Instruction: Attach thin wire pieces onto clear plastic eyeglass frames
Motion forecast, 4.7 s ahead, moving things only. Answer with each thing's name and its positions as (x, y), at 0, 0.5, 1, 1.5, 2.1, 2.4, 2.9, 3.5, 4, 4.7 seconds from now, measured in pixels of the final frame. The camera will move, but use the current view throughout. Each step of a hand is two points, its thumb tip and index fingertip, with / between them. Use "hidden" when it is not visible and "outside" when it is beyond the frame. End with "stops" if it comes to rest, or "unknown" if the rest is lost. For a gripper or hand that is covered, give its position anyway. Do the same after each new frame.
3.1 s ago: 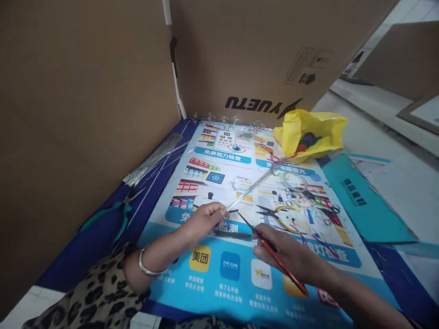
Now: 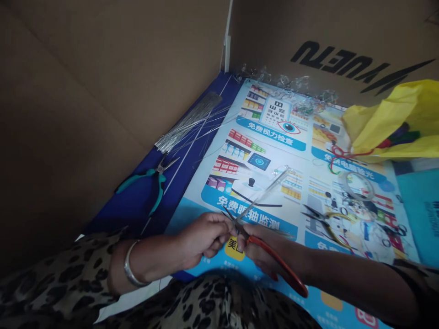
red-handled scissors: (262, 249) (263, 250) (265, 251) (264, 249) (264, 247) (267, 252) (263, 248) (260, 248) (335, 242) hidden
bundle of thin silver wires: (258, 198) (257, 198) (260, 201) (260, 200) (255, 197) (259, 200) (255, 199) (256, 196) (259, 197) (264, 191)
left hand: (233, 230)/(234, 234) (233, 228)/(233, 232) (235, 234)/(236, 239) (234, 232)/(234, 236) (232, 231)/(234, 234) (236, 236)/(238, 241) (232, 234)/(235, 237) (236, 226)/(233, 234) (227, 210)/(225, 223) (233, 181)/(229, 184)

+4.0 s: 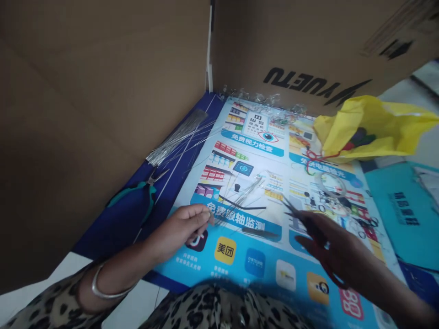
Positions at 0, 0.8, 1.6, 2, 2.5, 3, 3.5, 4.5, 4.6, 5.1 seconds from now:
red-handled scissors: (317, 238) hidden hidden (362, 255) stops
bundle of thin silver wires: (240, 199) (247, 195) (224, 204) (223, 203) (263, 170) (288, 175) (286, 185) (284, 187) (285, 189) (270, 183)
left hand: (211, 213)/(210, 226) (218, 187)/(216, 191) (207, 164)/(212, 171) (195, 156)/(199, 162) (198, 157)/(203, 163) (218, 169)/(222, 174) (263, 182)/(262, 189) (264, 182)/(258, 191) (265, 183)/(259, 191) (264, 187)/(265, 191)

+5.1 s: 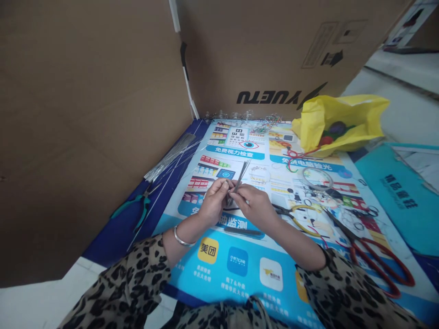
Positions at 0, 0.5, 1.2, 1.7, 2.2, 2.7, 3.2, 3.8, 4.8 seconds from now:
bundle of thin silver wires: (239, 181) (237, 179) (230, 173) (245, 180) (241, 198) (241, 201) (239, 204) stops
left hand: (229, 183)/(233, 188) (232, 189)/(239, 188) (229, 184)/(234, 191) (227, 188)/(232, 190) (229, 202)/(232, 202) (229, 204)/(234, 205) (229, 205)/(232, 206) (235, 207)/(236, 206) (232, 210)/(236, 208)
right hand: (233, 195)/(230, 197) (234, 197)/(232, 199) (238, 201)/(237, 206) (244, 200)/(237, 195) (251, 203)/(246, 200) (252, 206)/(246, 204) (251, 208)/(245, 205) (251, 205)/(248, 207) (248, 207)/(250, 212)

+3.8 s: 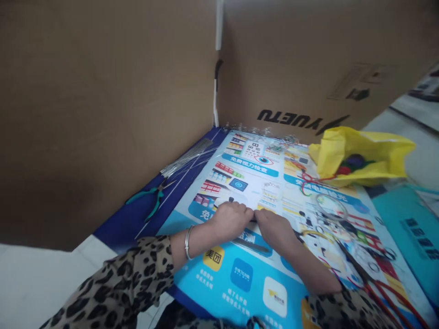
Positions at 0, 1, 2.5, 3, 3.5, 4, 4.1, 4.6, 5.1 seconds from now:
bundle of thin silver wires: (254, 215) (251, 217) (266, 200) (245, 185) (259, 192) (255, 192) (255, 193) (259, 193) (268, 201)
left hand: (244, 218)/(245, 217) (241, 220)/(245, 219) (252, 204)/(249, 213) (246, 194)/(244, 203) (251, 202)/(248, 212) (249, 203)/(248, 212) (249, 203)/(249, 212) (251, 205)/(248, 215) (249, 210)/(249, 218)
right hand: (259, 219)/(256, 221) (256, 221)/(258, 226) (294, 207)/(299, 190) (274, 208)/(268, 199) (258, 203)/(254, 198) (250, 199)/(249, 204) (249, 199)/(248, 205) (253, 201)/(251, 207) (309, 239)/(299, 233)

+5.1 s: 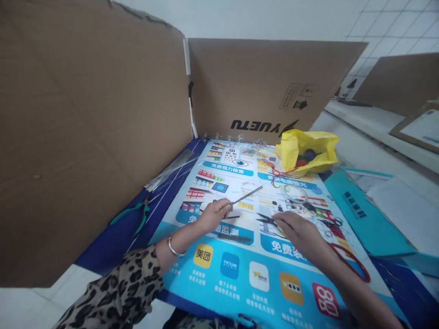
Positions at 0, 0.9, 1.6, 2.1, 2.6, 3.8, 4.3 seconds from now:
red-handled scissors: (346, 259) (332, 255) (331, 250) (345, 247) hidden (243, 243) (213, 248)
bundle of thin silver wires: (244, 196) (240, 200) (241, 200) (241, 200) (241, 198) (231, 209) (196, 217)
left hand: (230, 206)/(231, 214) (227, 208)/(229, 210) (228, 207)/(227, 210) (228, 208)/(227, 210) (227, 208)/(229, 214) (217, 221)/(215, 229) (187, 228)/(183, 236)
right hand: (278, 221)/(271, 219) (341, 243)/(331, 239) (340, 256)/(328, 237) (336, 248)/(342, 240) unknown

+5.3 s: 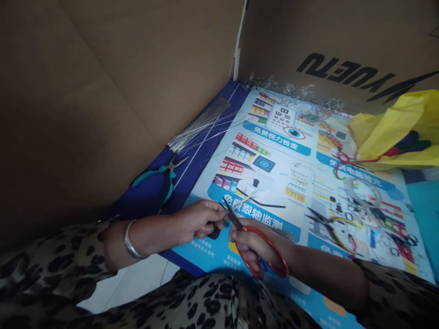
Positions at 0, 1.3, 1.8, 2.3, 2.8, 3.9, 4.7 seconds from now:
bundle of thin silver wires: (239, 205) (238, 206) (237, 205) (237, 207) (238, 209) (232, 210) (230, 212)
left hand: (231, 212)/(225, 219) (227, 222)/(223, 226) (224, 225)/(224, 226) (226, 220)/(224, 224) (226, 223)/(223, 227) (225, 219)/(223, 226) (226, 219)/(221, 227)
right hand: (232, 237)/(234, 238) (227, 232)/(235, 244) (227, 233)/(233, 243) (228, 233)/(227, 240) (224, 239)/(242, 256) (228, 233)/(234, 246) (228, 233)/(241, 252)

